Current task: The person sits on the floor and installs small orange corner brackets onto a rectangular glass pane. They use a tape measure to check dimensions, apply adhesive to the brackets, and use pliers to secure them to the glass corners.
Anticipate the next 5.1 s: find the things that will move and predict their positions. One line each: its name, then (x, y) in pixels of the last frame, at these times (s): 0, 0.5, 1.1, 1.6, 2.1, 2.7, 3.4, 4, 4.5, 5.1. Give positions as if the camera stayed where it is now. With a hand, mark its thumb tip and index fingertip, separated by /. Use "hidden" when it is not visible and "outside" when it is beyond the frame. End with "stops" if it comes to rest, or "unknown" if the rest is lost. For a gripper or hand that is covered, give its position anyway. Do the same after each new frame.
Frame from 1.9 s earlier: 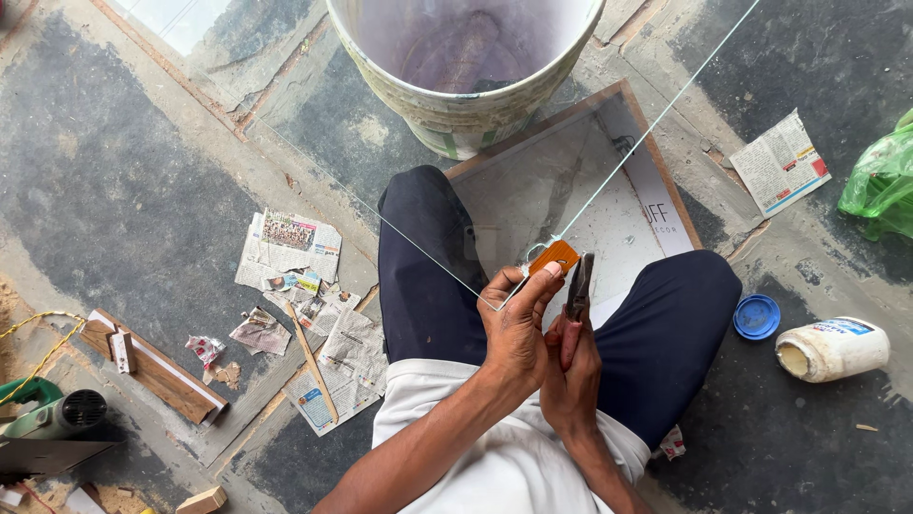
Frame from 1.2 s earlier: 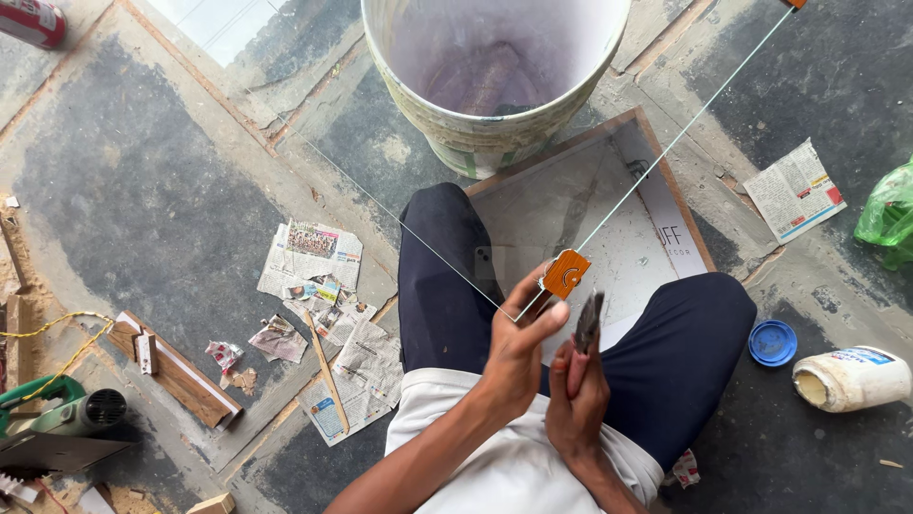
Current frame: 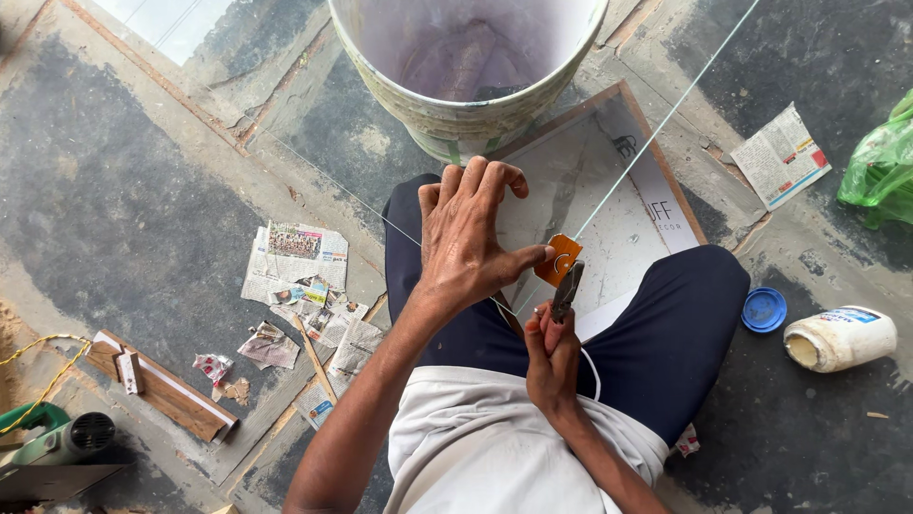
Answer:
red-handled pliers: (562, 303) (564, 307) (561, 296) (562, 293) (568, 323) (558, 312) (530, 302) (536, 304) (556, 305) (554, 292)
right hand: (533, 323)/(537, 319) (535, 320)/(539, 316) (535, 312)/(538, 311) (533, 311)/(537, 310) (532, 327)/(539, 332) (529, 326)/(536, 324) (508, 300)/(538, 272) (510, 295)/(544, 266) (517, 299)/(537, 293) (510, 291)/(516, 295)

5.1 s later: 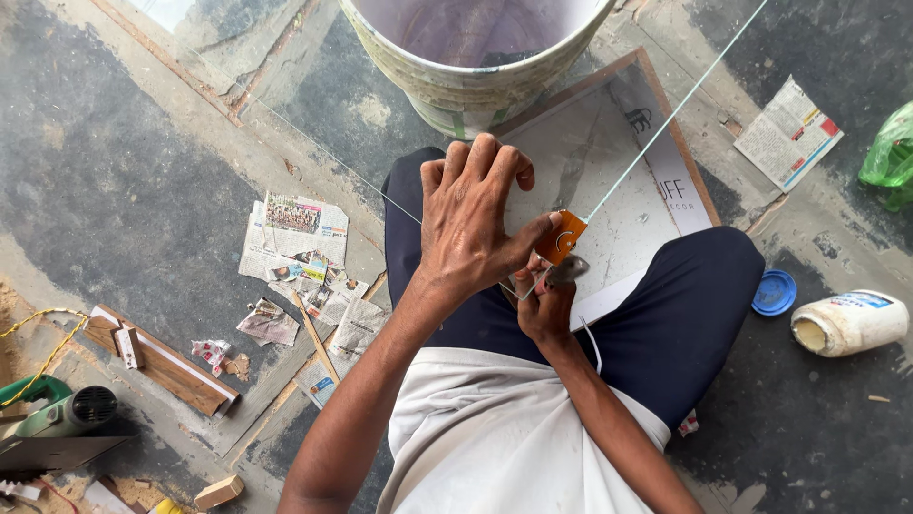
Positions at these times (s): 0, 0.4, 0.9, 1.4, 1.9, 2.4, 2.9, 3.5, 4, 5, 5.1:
red-handled pliers: (561, 273) (561, 276) (548, 277) (563, 280) (551, 274) (555, 272) (546, 279) (543, 278) (549, 282) (578, 291) (613, 291)
right hand: (515, 271)/(521, 275) (512, 274)/(522, 270) (509, 273)/(522, 275) (513, 272)/(523, 273) (511, 274)/(526, 272) (526, 255)/(559, 236) (515, 269)/(546, 246) (514, 267)/(546, 249) (524, 272)/(550, 258) (550, 277)/(556, 271) (569, 286)/(570, 281)

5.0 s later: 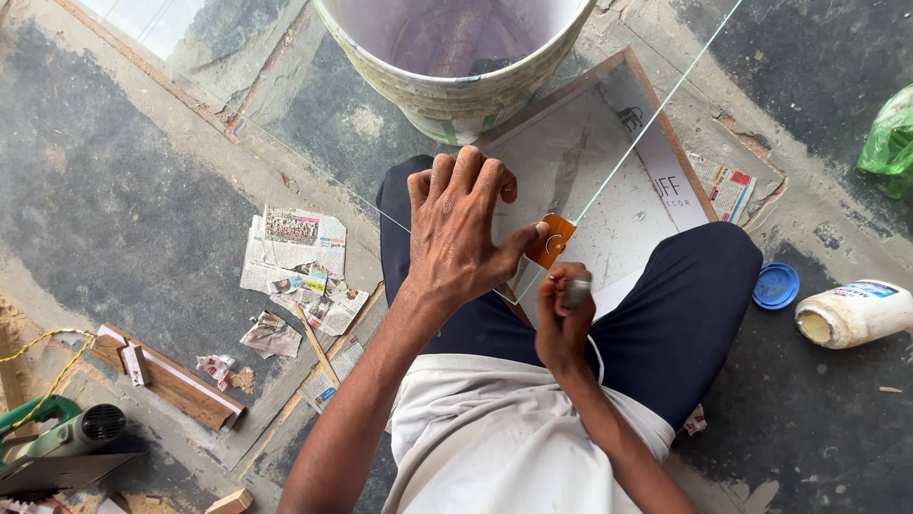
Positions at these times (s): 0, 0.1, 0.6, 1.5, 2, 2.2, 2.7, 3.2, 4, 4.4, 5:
red-handled pliers: (572, 293) (607, 291) (554, 278) (554, 272) (569, 257) (570, 257) (734, 392) (721, 415) stops
left hand: (545, 240)/(507, 201) (545, 239)/(507, 200) (545, 240)/(508, 202) (540, 242)/(508, 202) (541, 243)/(510, 202) (543, 240)/(509, 198) (478, 184)/(461, 168) (434, 164)/(442, 149) (465, 167)/(432, 139) (464, 170)/(430, 140) (458, 172)/(427, 146)
right hand: (545, 279)/(552, 273) (565, 287)/(565, 282) (519, 266)/(522, 261) (527, 264)/(536, 248) (537, 253)/(544, 241) (545, 251)/(549, 242) (710, 384)/(756, 401) (786, 359)/(829, 371) (639, 260)/(542, 256) (643, 272)/(548, 276) (709, 279)/(681, 215)

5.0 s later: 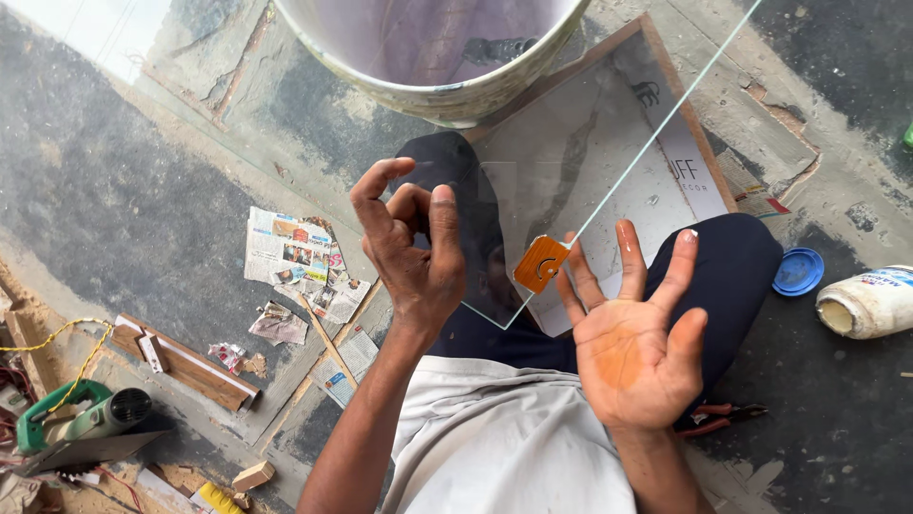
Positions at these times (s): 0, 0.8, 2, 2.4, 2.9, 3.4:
left hand: (441, 189)/(405, 164) (430, 199)/(397, 165) (526, 252)/(460, 171) (730, 470)/(711, 360) (687, 407)/(721, 350) (680, 397)/(697, 332)
right hand: (709, 320)/(687, 230) (714, 336)/(734, 201) (590, 253)/(735, 176) (649, 448)/(603, 391) (744, 373)/(698, 340) (665, 376)/(683, 349)

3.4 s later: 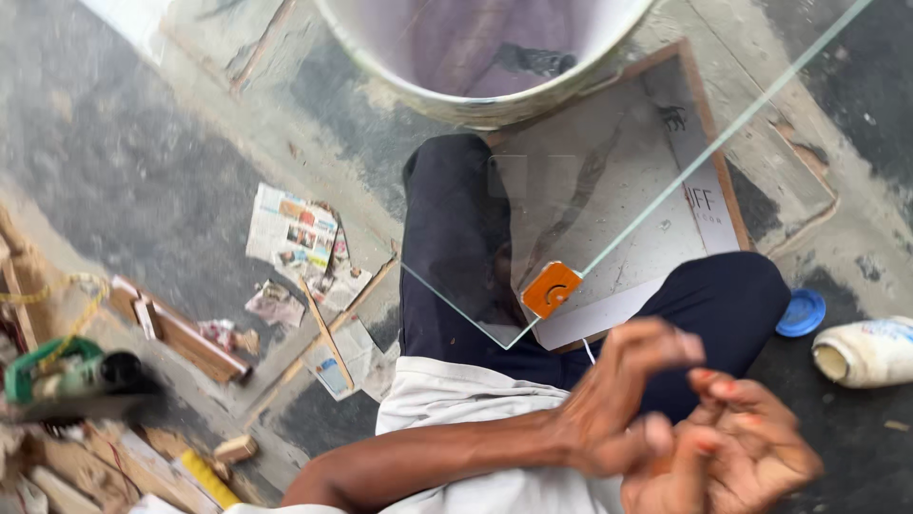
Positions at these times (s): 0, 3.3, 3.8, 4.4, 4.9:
purple tape measure: hidden (436, 154) (414, 165) (513, 278) (495, 281)
left hand: (673, 441)/(698, 378) outside outside outside outside

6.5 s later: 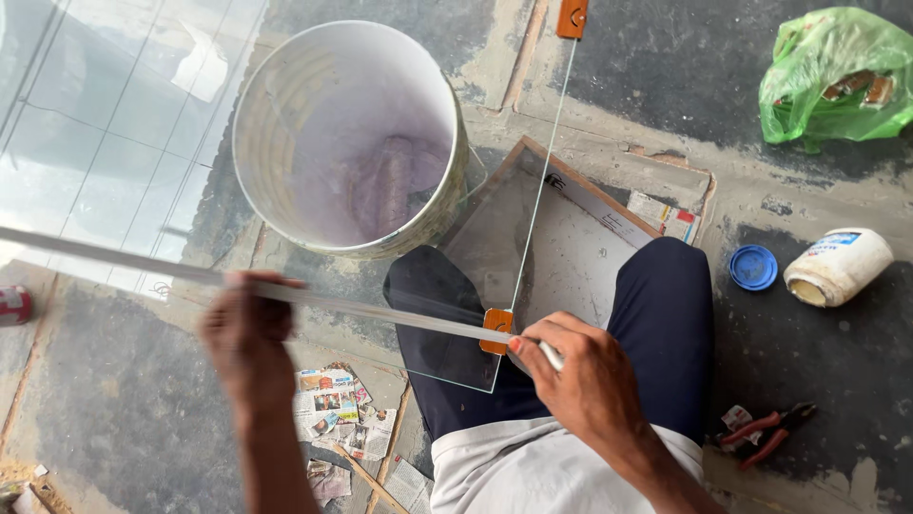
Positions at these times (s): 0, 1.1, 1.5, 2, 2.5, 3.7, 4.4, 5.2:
orange corner bracket: (572, 17) (572, 17) (572, 17) (572, 17) (572, 17) (570, 69) (614, 273) hidden
purple tape measure: (399, 317) (686, 370) (773, 376) hidden hidden hidden hidden hidden
wooden drawer with white lining: (553, 254) (553, 254) (553, 254) (553, 254) (553, 254) (553, 254) (553, 254) (579, 224)
left hand: (240, 279)/(276, 289) (429, 393)/(450, 391) (428, 452)/(430, 481) (512, 196)/(502, 193) (558, 117)/(519, 27) (554, 112)/(528, 15) (552, 75)/(513, 17) (530, 69)/(489, 31)
right hand: (515, 344)/(528, 342) (692, 321)/(670, 311) (788, 349)/(769, 335) (703, 370)/(712, 381) (636, 163)/(628, 157) (565, 105)/(561, 110) (604, 266)/(596, 251) (527, 297)/(531, 286)

